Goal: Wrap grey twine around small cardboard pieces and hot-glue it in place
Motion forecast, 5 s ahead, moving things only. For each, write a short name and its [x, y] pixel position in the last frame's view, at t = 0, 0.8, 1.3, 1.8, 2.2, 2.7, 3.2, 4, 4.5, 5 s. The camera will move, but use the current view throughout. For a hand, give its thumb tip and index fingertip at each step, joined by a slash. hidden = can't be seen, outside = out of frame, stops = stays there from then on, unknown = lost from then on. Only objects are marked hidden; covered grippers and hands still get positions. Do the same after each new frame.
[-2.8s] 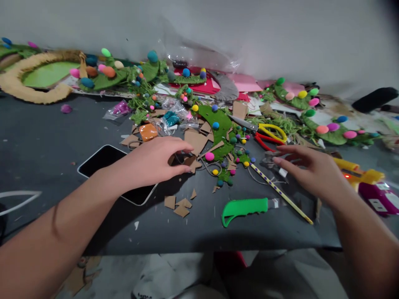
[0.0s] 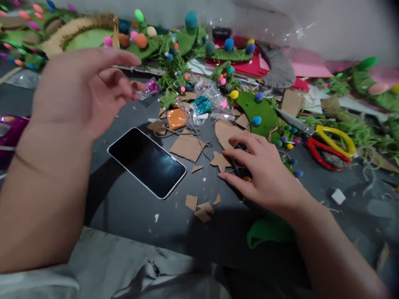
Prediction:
small cardboard star: [220, 161] [223, 155] [200, 138] [211, 142] [218, 145] [219, 148] [225, 144] [229, 149] [229, 150] [213, 140]
grey twine strand: [203, 148] [237, 151] [226, 163] [224, 166] [231, 164] [289, 134] [246, 143] [237, 149] [232, 150] [242, 147]
right hand: [222, 173]/[224, 159] [243, 159]/[230, 145] [236, 173]/[239, 168] [236, 163]/[239, 168] [247, 154]/[249, 153] [301, 136]/[308, 133] [254, 146]/[257, 143] [241, 153]/[242, 155] [236, 153]/[236, 148] [259, 149]/[257, 149]

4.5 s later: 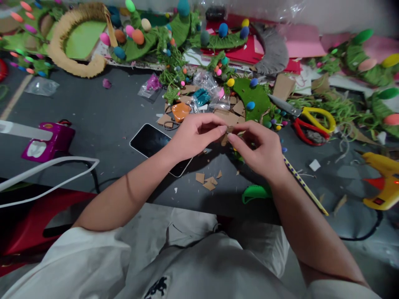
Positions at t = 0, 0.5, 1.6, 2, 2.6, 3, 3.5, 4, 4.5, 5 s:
small cardboard star: [227, 135] [212, 127] [225, 139] [225, 140] [225, 141] [229, 138] [227, 139] [222, 158] [220, 154] [221, 143]
grey twine strand: [228, 135] [236, 133] [229, 135] [229, 135] [229, 134] [233, 133] [229, 140] [227, 156] [224, 151] [226, 140]
left hand: [228, 130]/[229, 131] [214, 119]/[215, 120] [227, 132]/[228, 134] [228, 132]/[228, 132] [230, 132]/[230, 133] [235, 136]/[231, 138] [233, 135]/[225, 139] [230, 153]/[225, 156] [222, 157]/[215, 162] [227, 142]/[224, 150]
right hand: [231, 137]/[231, 133] [248, 133]/[248, 133] [232, 139]/[230, 138] [232, 138]/[230, 142] [230, 137]/[231, 143] [232, 136]/[233, 143] [229, 148]/[229, 147] [227, 161]/[229, 165] [228, 151]/[229, 155] [228, 144]/[224, 145]

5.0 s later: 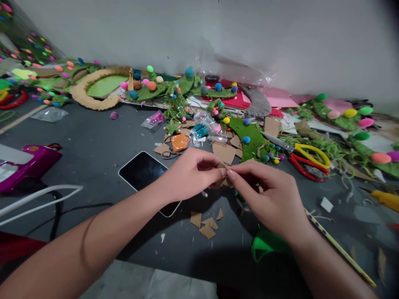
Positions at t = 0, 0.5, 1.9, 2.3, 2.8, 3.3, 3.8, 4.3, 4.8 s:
small cardboard star: [222, 174] [223, 171] [220, 167] [225, 172] [220, 182] [219, 163] [221, 185] [219, 179] [221, 168]
grey twine strand: [227, 170] [228, 165] [225, 166] [230, 165] [226, 181] [224, 163] [227, 179] [222, 174] [224, 164]
left hand: [229, 173]/[225, 182] [229, 163]/[227, 166] [227, 165]/[224, 171] [229, 165]/[226, 170] [225, 185]/[219, 194] [224, 160]/[221, 165] [226, 182]/[222, 190] [223, 180]/[217, 190] [224, 165]/[226, 175]
right hand: [230, 175]/[225, 177] [238, 180]/[231, 173] [238, 181]/[227, 175] [242, 181]/[229, 176] [233, 183]/[229, 185] [237, 181]/[226, 171] [234, 179]/[227, 180] [224, 174]/[224, 181] [229, 168]/[227, 171]

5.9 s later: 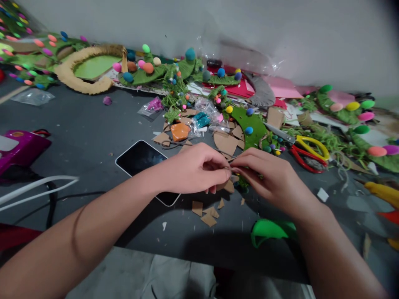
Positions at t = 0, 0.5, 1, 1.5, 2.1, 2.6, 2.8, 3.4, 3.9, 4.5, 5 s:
small cardboard star: [227, 180] [224, 174] [221, 160] [227, 165] [225, 179] [222, 174] [223, 162] [227, 150] [227, 162] [223, 155] [218, 168]
grey twine strand: [231, 169] [226, 166] [226, 154] [234, 160] [229, 165] [226, 169] [226, 159] [235, 154] [232, 159] [232, 158] [225, 169]
left hand: [231, 176]/[228, 187] [227, 172]/[218, 186] [224, 151]/[222, 162] [224, 165]/[225, 172] [221, 176]/[230, 165] [221, 173]/[225, 162] [222, 162]/[224, 152] [224, 146]/[225, 140] [227, 160]/[230, 159] [222, 151]/[228, 148] [218, 166]/[224, 164]
right hand: [238, 171]/[231, 170] [228, 166]/[230, 175] [240, 169]/[229, 166] [239, 167]/[236, 168] [233, 171]/[233, 174] [230, 173]/[228, 177] [233, 167]/[228, 168] [243, 162]/[235, 161] [238, 161]/[237, 163] [238, 165]/[232, 167] [233, 167]/[229, 168]

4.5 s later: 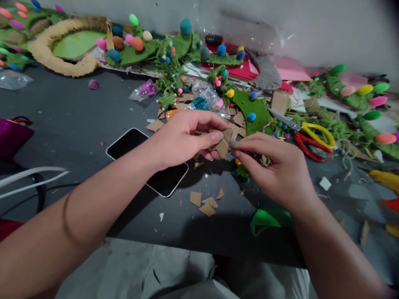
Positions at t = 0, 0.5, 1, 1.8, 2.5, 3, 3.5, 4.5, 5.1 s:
small cardboard star: [223, 143] [217, 157] [221, 149] [218, 146] [222, 152] [222, 156] [222, 156] [224, 137] [223, 152]
grey twine strand: [233, 145] [225, 158] [228, 152] [227, 148] [227, 158] [227, 154] [229, 154] [224, 150] [229, 154]
left hand: [221, 138]/[228, 134] [218, 154]/[223, 153] [222, 147]/[226, 146] [216, 140]/[221, 137] [216, 157]/[225, 149] [225, 157]/[240, 157] [218, 158]/[223, 152] [222, 141]/[225, 132] [222, 156]/[228, 151]
right hand: [239, 153]/[232, 155] [233, 156]/[229, 157] [235, 158]/[232, 158] [235, 156]/[229, 158] [231, 163]/[231, 162] [232, 167]/[229, 166] [234, 160]/[230, 161] [232, 157]/[228, 158] [237, 157]/[230, 156]

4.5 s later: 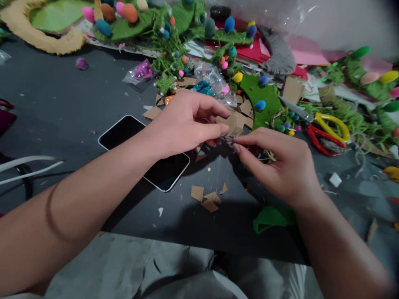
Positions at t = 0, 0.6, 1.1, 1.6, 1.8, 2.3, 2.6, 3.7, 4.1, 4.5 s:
small cardboard star: [231, 126] [229, 143] [231, 150] [237, 141] [235, 129] [228, 140] [232, 146] [228, 142] [234, 141] [234, 126]
grey twine strand: [231, 141] [235, 147] [240, 144] [236, 153] [234, 144] [232, 148] [239, 144] [233, 149] [237, 149] [232, 141]
left hand: [229, 131]/[232, 121] [228, 149]/[235, 143] [228, 152]/[236, 146] [232, 143]/[240, 134] [231, 133]/[236, 122] [229, 145]/[234, 138] [229, 146]/[237, 140] [230, 146]/[235, 141] [226, 144]/[234, 135] [230, 133]/[233, 123]
right hand: [239, 150]/[235, 151] [244, 150]/[237, 148] [244, 150]/[245, 154] [242, 150]/[241, 155] [239, 149]/[235, 152] [242, 152]/[235, 148] [248, 144]/[244, 144] [242, 148]/[239, 148] [244, 146]/[241, 146] [239, 150]/[236, 149]

